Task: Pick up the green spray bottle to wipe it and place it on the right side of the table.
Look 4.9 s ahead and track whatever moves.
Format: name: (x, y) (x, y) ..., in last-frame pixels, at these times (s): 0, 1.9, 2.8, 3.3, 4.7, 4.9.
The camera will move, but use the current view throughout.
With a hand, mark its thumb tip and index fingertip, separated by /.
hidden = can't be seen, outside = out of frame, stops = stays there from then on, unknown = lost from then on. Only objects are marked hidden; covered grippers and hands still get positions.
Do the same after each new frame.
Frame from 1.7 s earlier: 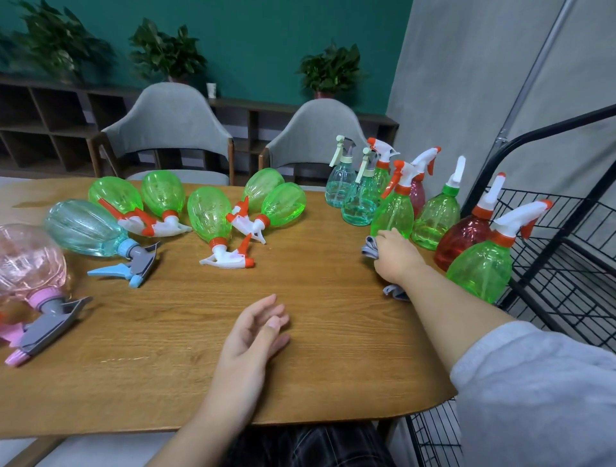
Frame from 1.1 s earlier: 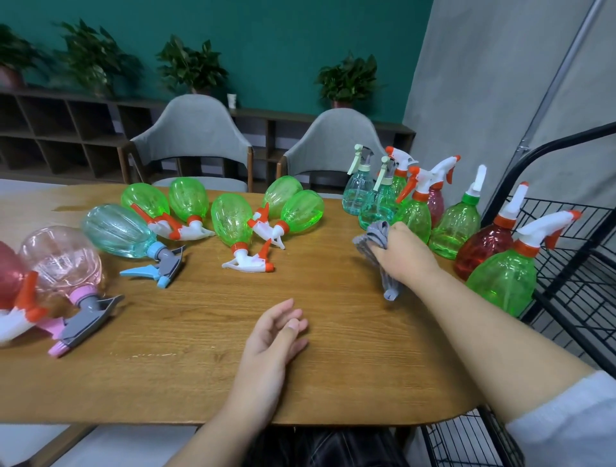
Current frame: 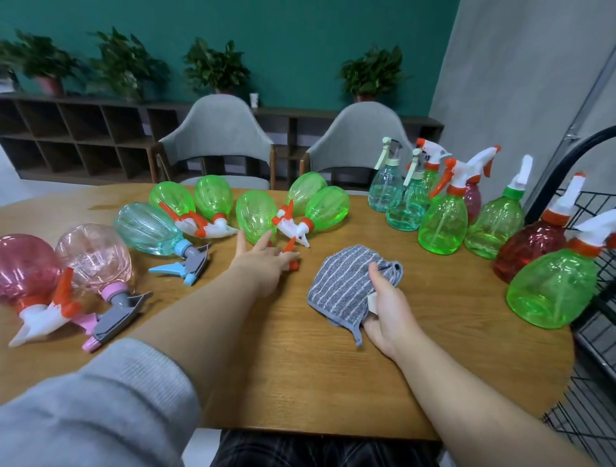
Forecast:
gray striped cloth: (348, 286) (372, 186) (314, 286) (308, 346) (335, 342) (391, 310)
green spray bottle with orange trigger: (258, 221) (320, 270) (306, 313) (303, 282) (307, 294) (310, 297)
left hand: (270, 266)/(298, 248) (277, 265)/(314, 273) (265, 294)/(312, 278) (252, 294)/(315, 292) (284, 286)/(321, 295) (301, 295)/(313, 296)
right hand: (366, 263)/(349, 269) (338, 187)/(348, 199) (320, 321)/(287, 269) (300, 376)/(286, 352) (333, 355)/(315, 353) (414, 272)/(396, 278)

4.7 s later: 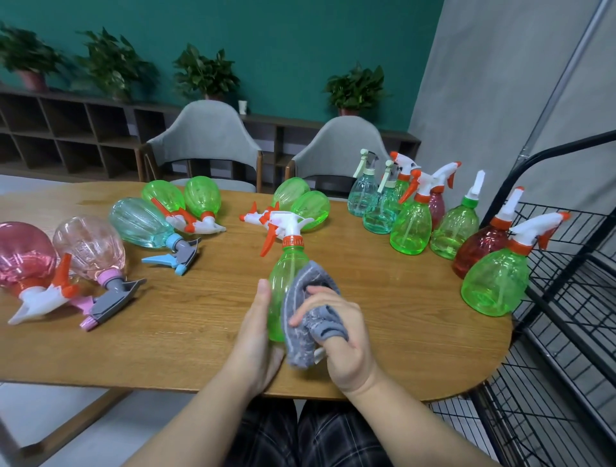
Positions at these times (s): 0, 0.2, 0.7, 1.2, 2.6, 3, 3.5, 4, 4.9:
gray striped cloth: (310, 316) (359, 293) (303, 273) (304, 315) (357, 308) (329, 254) (307, 321) (356, 260) (314, 313)
green spray bottle with orange trigger: (288, 279) (291, 282) (292, 295) (282, 277) (289, 283) (304, 290) (285, 278) (299, 284) (280, 280)
left hand: (268, 270)/(300, 283) (283, 279)/(294, 285) (278, 289)/(302, 279) (269, 269)/(297, 285) (275, 287)/(296, 283) (284, 291)/(302, 277) (260, 275)/(303, 284) (279, 288)/(305, 284) (279, 276)/(293, 280)
right hand: (308, 324)/(293, 326) (379, 262)/(363, 266) (306, 289)/(289, 250) (303, 311)/(292, 323) (373, 279)/(356, 285) (313, 268)/(301, 254) (308, 326)/(286, 330) (356, 248)/(347, 253) (318, 318)/(298, 324)

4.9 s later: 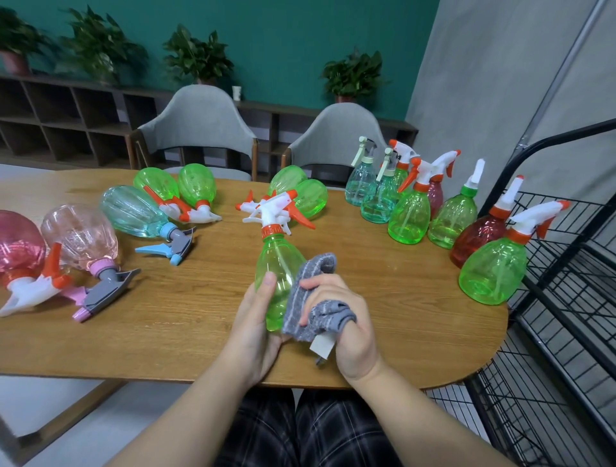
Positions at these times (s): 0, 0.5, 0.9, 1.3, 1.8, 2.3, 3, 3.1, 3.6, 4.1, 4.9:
gray striped cloth: (314, 303) (337, 242) (295, 283) (311, 309) (323, 234) (299, 283) (303, 246) (298, 253) (296, 316) (348, 246) (311, 322)
green spray bottle with orange trigger: (278, 270) (298, 274) (285, 274) (276, 271) (296, 273) (287, 272) (289, 278) (288, 280) (280, 266) (296, 273) (278, 268)
left hand: (278, 266)/(292, 269) (284, 280)/(305, 275) (257, 274)/(298, 270) (274, 263)/(288, 273) (272, 275)/(295, 268) (255, 270)/(301, 269) (271, 274)/(298, 267) (270, 273)/(296, 267) (259, 264)/(299, 276) (280, 276)/(302, 275) (284, 273)/(297, 279)
right hand: (318, 308)/(298, 314) (323, 232)/(312, 235) (300, 304)/(273, 280) (310, 304)/(298, 314) (303, 236)/(292, 238) (306, 305)/(276, 290) (294, 247)/(290, 221) (301, 258)/(288, 227) (299, 328)/(282, 329) (345, 242)/(330, 246) (316, 321)/(295, 326)

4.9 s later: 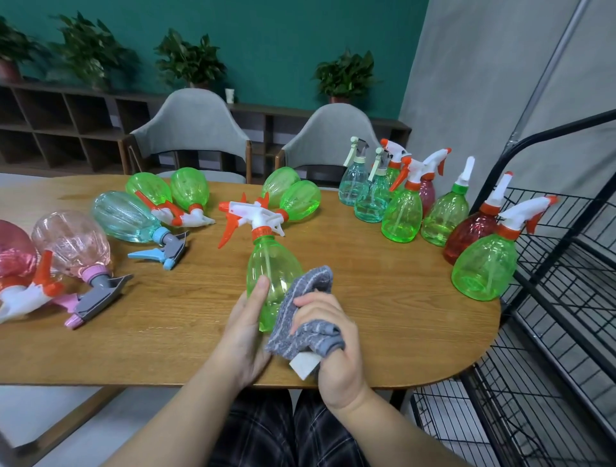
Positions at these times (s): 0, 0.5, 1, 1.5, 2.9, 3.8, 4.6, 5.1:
gray striped cloth: (302, 323) (331, 304) (324, 331) (312, 178) (316, 180) (288, 217) (342, 234) (336, 269)
green spray bottle with orange trigger: (270, 270) (275, 271) (278, 273) (295, 279) (308, 288) (312, 303) (308, 283) (302, 281)
left hand: (275, 274)/(290, 280) (296, 292)/(286, 275) (309, 299)/(287, 275) (299, 304)/(292, 272) (314, 315)/(303, 272) (312, 319)/(303, 291) (295, 298)/(301, 266) (275, 286)/(288, 288)
right hand: (308, 322)/(287, 327) (321, 287)/(287, 279) (336, 278)/(315, 288) (296, 181)/(283, 200) (302, 193)/(318, 159) (220, 279)/(259, 268) (311, 219)/(308, 239) (296, 271)/(289, 274)

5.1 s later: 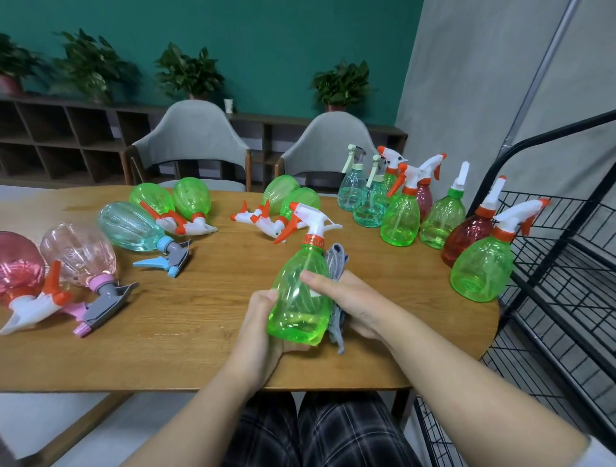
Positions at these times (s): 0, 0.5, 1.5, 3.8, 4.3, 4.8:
gray striped cloth: (337, 274) (373, 269) (385, 275) (343, 275) (313, 267) (300, 263)
green spray bottle with orange trigger: (304, 287) (338, 271) (415, 238) (428, 233) stops
green spray bottle with orange trigger: (297, 206) (297, 206) (297, 206) (305, 207) (314, 222) (304, 263)
left hand: (278, 292)/(291, 294) (268, 285)/(278, 276) (284, 295)/(290, 282) (280, 220)/(279, 207) (269, 214)/(273, 216) (256, 211)/(272, 235)
right hand: (298, 276)/(291, 280) (329, 264)/(332, 264) (393, 284)/(384, 264) (337, 275)/(345, 260) (322, 264)/(309, 246) (302, 250)/(300, 242)

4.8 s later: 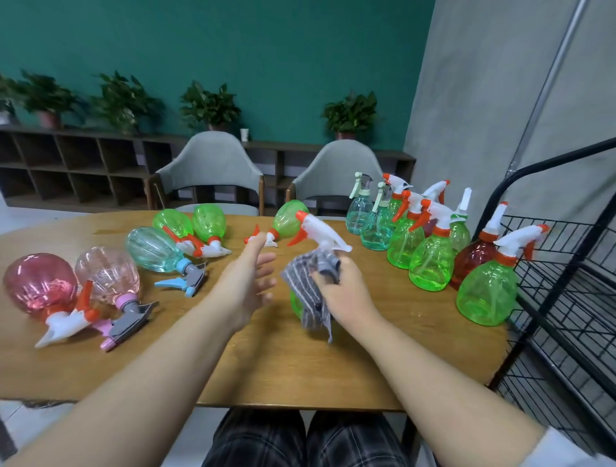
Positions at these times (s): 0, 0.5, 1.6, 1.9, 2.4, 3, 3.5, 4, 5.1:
gray striped cloth: (308, 284) (321, 274) (365, 274) (300, 281) (301, 324) (310, 258) (293, 315) (344, 264) (302, 329)
green spray bottle with orange trigger: (310, 284) (296, 290) (296, 292) (291, 299) (288, 291) (296, 298) (283, 286) (301, 298) (285, 295)
left hand: (268, 236)/(283, 257) (278, 295)/(280, 287) (270, 297)/(286, 298) (280, 305)/(287, 288) (252, 295)/(286, 290) (274, 299)/(290, 296) (264, 296)/(294, 296) (282, 308)/(300, 301) (265, 294)/(302, 302)
right hand: (310, 272)/(308, 264) (321, 243)/(308, 254) (372, 261)/(367, 270) (303, 299)/(288, 256) (299, 336)/(285, 333) (302, 266)/(297, 250) (300, 333)/(278, 330) (336, 257)/(329, 264) (313, 343)/(294, 341)

